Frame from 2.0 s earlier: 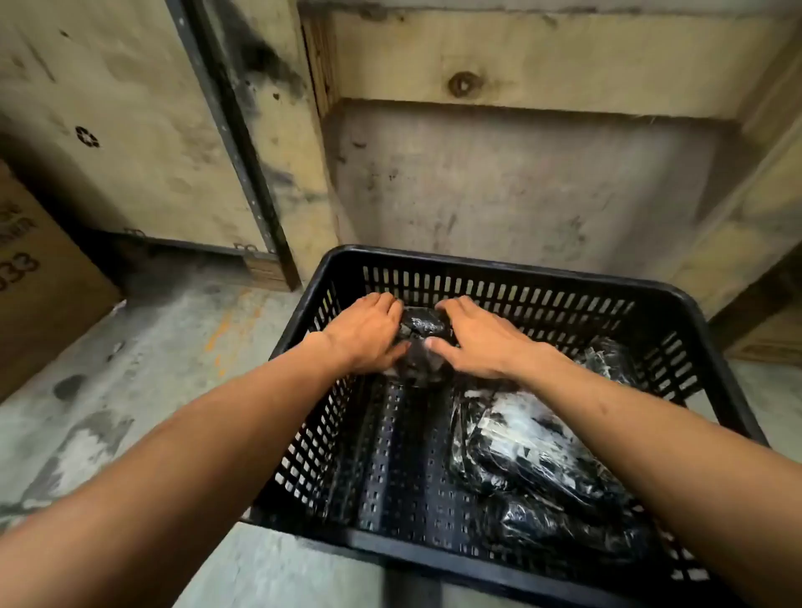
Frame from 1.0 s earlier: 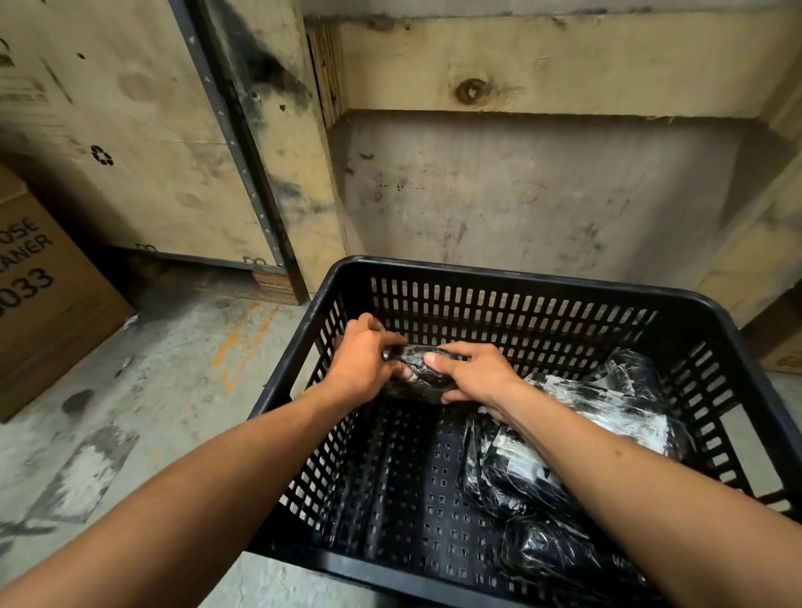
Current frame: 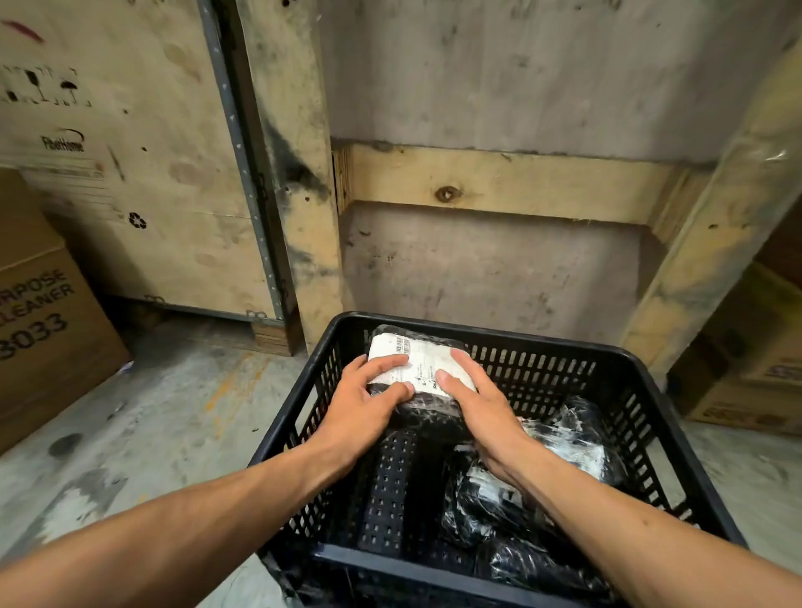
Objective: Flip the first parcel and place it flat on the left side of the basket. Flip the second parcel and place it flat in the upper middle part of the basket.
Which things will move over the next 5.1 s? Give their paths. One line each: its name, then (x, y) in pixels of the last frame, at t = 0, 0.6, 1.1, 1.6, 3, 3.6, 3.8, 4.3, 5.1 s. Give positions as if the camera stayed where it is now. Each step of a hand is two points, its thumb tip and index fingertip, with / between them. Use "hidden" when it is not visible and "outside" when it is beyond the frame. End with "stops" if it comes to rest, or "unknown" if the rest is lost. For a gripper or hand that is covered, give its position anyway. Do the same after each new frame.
black plastic-wrapped parcel with white label: (419, 376) (422, 386) (419, 370) (411, 385) (392, 441) (387, 440) (388, 439) (389, 440) (402, 455)
black plastic-wrapped parcel with white label: (561, 456) (561, 456) (561, 456) (561, 456) (561, 456) (561, 456) (561, 456) (561, 456) (538, 469)
left hand: (410, 386)/(411, 357) (410, 383)/(406, 332) (389, 351)/(377, 334) (387, 335)/(376, 305) (371, 449)/(371, 410) (365, 444)/(367, 411) (372, 449)/(372, 412) (380, 445)/(370, 418) (562, 536)/(570, 485)
right hand: (436, 369)/(444, 343) (429, 371)/(451, 317) (441, 358)/(461, 325) (426, 385)/(442, 326) (398, 453)/(412, 409) (396, 455)/(408, 416) (401, 466)/(408, 419) (397, 461)/(395, 422) (604, 514)/(564, 465)

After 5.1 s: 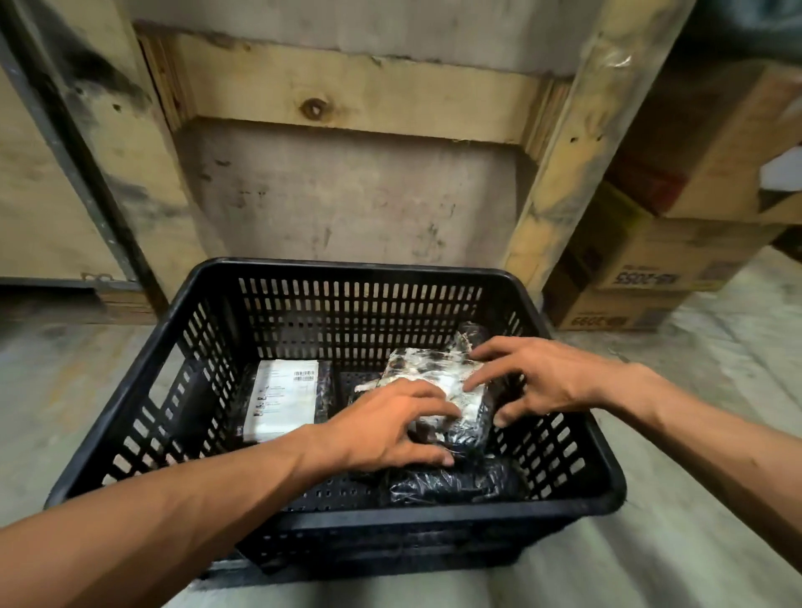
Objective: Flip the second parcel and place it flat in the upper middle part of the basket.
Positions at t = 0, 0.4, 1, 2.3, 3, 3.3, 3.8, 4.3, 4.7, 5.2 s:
black plastic-wrapped parcel with white label: (435, 395) (425, 385) (398, 380) (371, 328) (369, 281) (343, 311) (294, 363) (289, 383) stops
left hand: (454, 451)/(461, 403) (425, 411)/(444, 384) (394, 432)/(406, 400) (340, 280)/(347, 257) (346, 273)/(332, 219) (322, 304)/(305, 255) (281, 369)/(254, 314) (277, 393)/(263, 355) (271, 407)/(266, 358) (268, 406)/(267, 358)
right hand: (490, 422)/(456, 386) (475, 395)/(451, 370) (434, 397)/(414, 378) (396, 322)/(396, 256) (377, 275)/(401, 217) (334, 383)/(374, 267) (292, 426)/(323, 327) (286, 435)/(311, 353) (292, 435)/(310, 352) (291, 416)/(306, 351)

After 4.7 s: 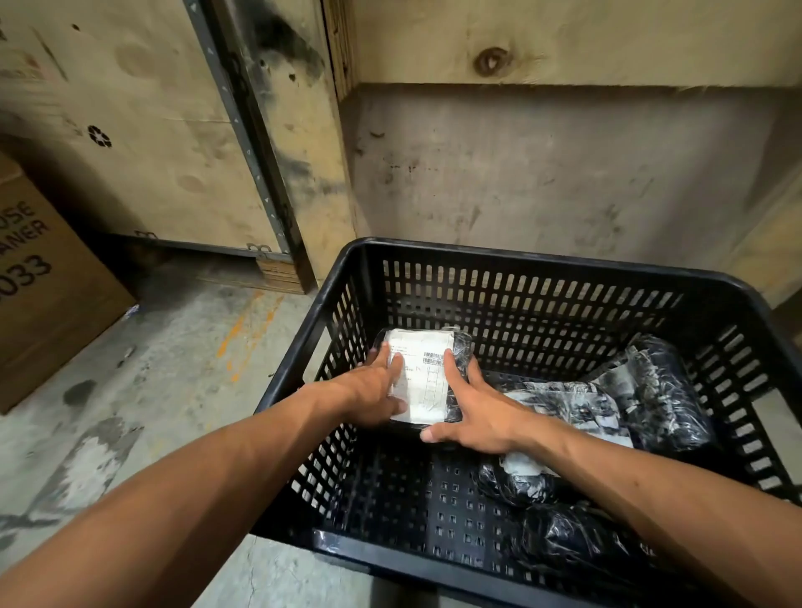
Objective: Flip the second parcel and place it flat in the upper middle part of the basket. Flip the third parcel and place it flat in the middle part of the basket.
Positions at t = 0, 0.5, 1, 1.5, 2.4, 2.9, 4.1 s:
black plastic-wrapped parcel with white label: (421, 376) (419, 375) (422, 376) (431, 402) stops
black plastic-wrapped parcel with white label: (560, 420) (560, 420) (560, 420) (560, 420) (555, 437) (543, 402) (544, 367)
left hand: (403, 400)/(399, 346) (400, 398)/(400, 345) (400, 397)/(402, 343) (477, 424)/(483, 371) (542, 486)/(551, 410) (506, 425)/(519, 411) (504, 362)/(519, 361)
right hand: (423, 434)/(445, 346) (424, 414)/(441, 344) (424, 414)/(439, 346) (533, 402)/(515, 359) (607, 496)/(558, 414) (583, 450)/(579, 416) (569, 378)/(559, 361)

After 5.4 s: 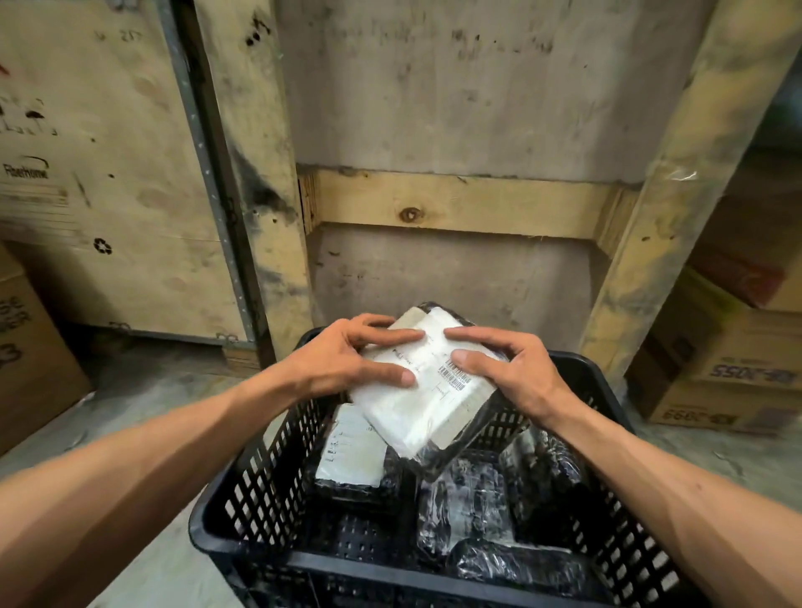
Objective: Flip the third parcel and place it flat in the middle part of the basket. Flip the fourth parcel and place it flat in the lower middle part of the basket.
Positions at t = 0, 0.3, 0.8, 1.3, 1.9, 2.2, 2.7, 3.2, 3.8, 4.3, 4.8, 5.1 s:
black plastic-wrapped parcel with white label: (430, 386) (419, 366) (395, 411) (367, 422) (361, 425) stops
black plastic-wrapped parcel with white label: (465, 504) (465, 504) (465, 504) (465, 504) (465, 504) (465, 504) (465, 504) (465, 498) (461, 473) (469, 461) (476, 420) (469, 397)
left hand: (415, 375)/(424, 335) (412, 365)/(409, 329) (388, 444)/(385, 365) (349, 441)/(353, 382) (340, 433)/(349, 386) (344, 429)/(346, 385) (460, 490)/(459, 444) (451, 537)/(461, 476) (434, 522)/(455, 464) (437, 475)/(465, 454) (440, 395)/(441, 388) (453, 395)/(455, 345)
right hand: (452, 357)/(448, 330) (427, 368)/(454, 301) (400, 416)/(425, 353) (369, 480)/(399, 387) (357, 468)/(393, 394) (362, 475)/(390, 393) (492, 478)/(485, 439) (495, 541)/(472, 469) (492, 520)/(483, 481) (496, 468)/(468, 449) (486, 421)/(479, 374) (486, 383)/(490, 343)

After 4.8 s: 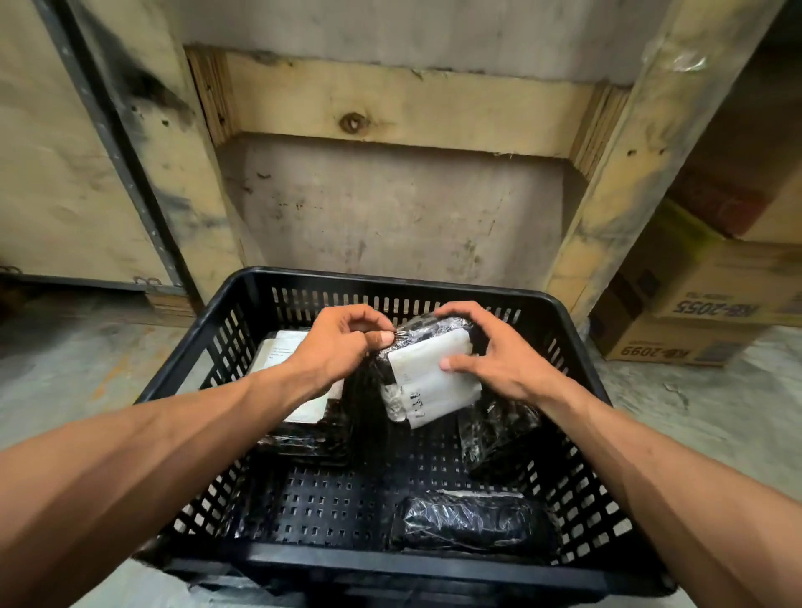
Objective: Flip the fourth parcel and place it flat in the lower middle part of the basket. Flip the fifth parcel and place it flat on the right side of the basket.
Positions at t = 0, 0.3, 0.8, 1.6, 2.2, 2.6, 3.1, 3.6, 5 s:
black plastic-wrapped parcel with white label: (427, 370) (417, 345) (411, 328) (430, 391) (414, 418) (414, 424) (410, 420) (412, 422) (400, 443)
black plastic-wrapped parcel with white label: (497, 426) (497, 426) (497, 426) (497, 426) (497, 426) (497, 426) (497, 426) (497, 426) (483, 408)
left hand: (389, 342)/(390, 335) (401, 342)/(405, 284) (382, 293)/(371, 247) (399, 405)/(411, 339) (392, 432)/(388, 379) (396, 429)/(377, 396) (404, 443)/(383, 399) (407, 445)/(385, 402) (467, 407)/(466, 400)
right hand: (439, 369)/(433, 318) (440, 328)/(446, 281) (431, 324)/(460, 257) (446, 400)/(459, 348) (427, 427)/(434, 384) (431, 469)/(425, 396) (428, 464)/(420, 400) (432, 460)/(416, 398) (492, 387)/(464, 373)

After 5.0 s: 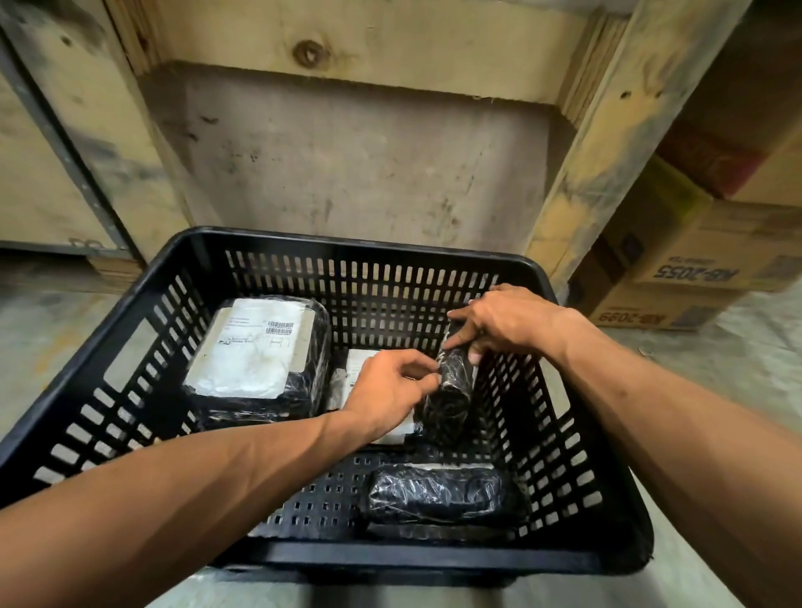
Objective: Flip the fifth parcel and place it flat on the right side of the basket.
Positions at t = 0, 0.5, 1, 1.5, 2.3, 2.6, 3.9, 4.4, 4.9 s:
black plastic-wrapped parcel with white label: (451, 382) (459, 384) (403, 355) (313, 324) (309, 293) (329, 269) (386, 383) (383, 379) (373, 376)
left hand: (440, 378)/(439, 371) (434, 380)/(428, 365) (364, 315)/(361, 301) (314, 285)/(318, 258) (304, 276)/(299, 209) (336, 284)/(341, 241) (374, 372)/(349, 353) (370, 383)/(350, 343) (351, 395)/(361, 362)
right hand: (467, 356)/(438, 342) (440, 346)/(428, 326) (421, 315)/(410, 272) (377, 282)/(382, 242) (380, 256)/(392, 194) (392, 265)/(429, 184) (411, 373)/(445, 326) (403, 409)/(423, 347) (412, 425)/(405, 352)

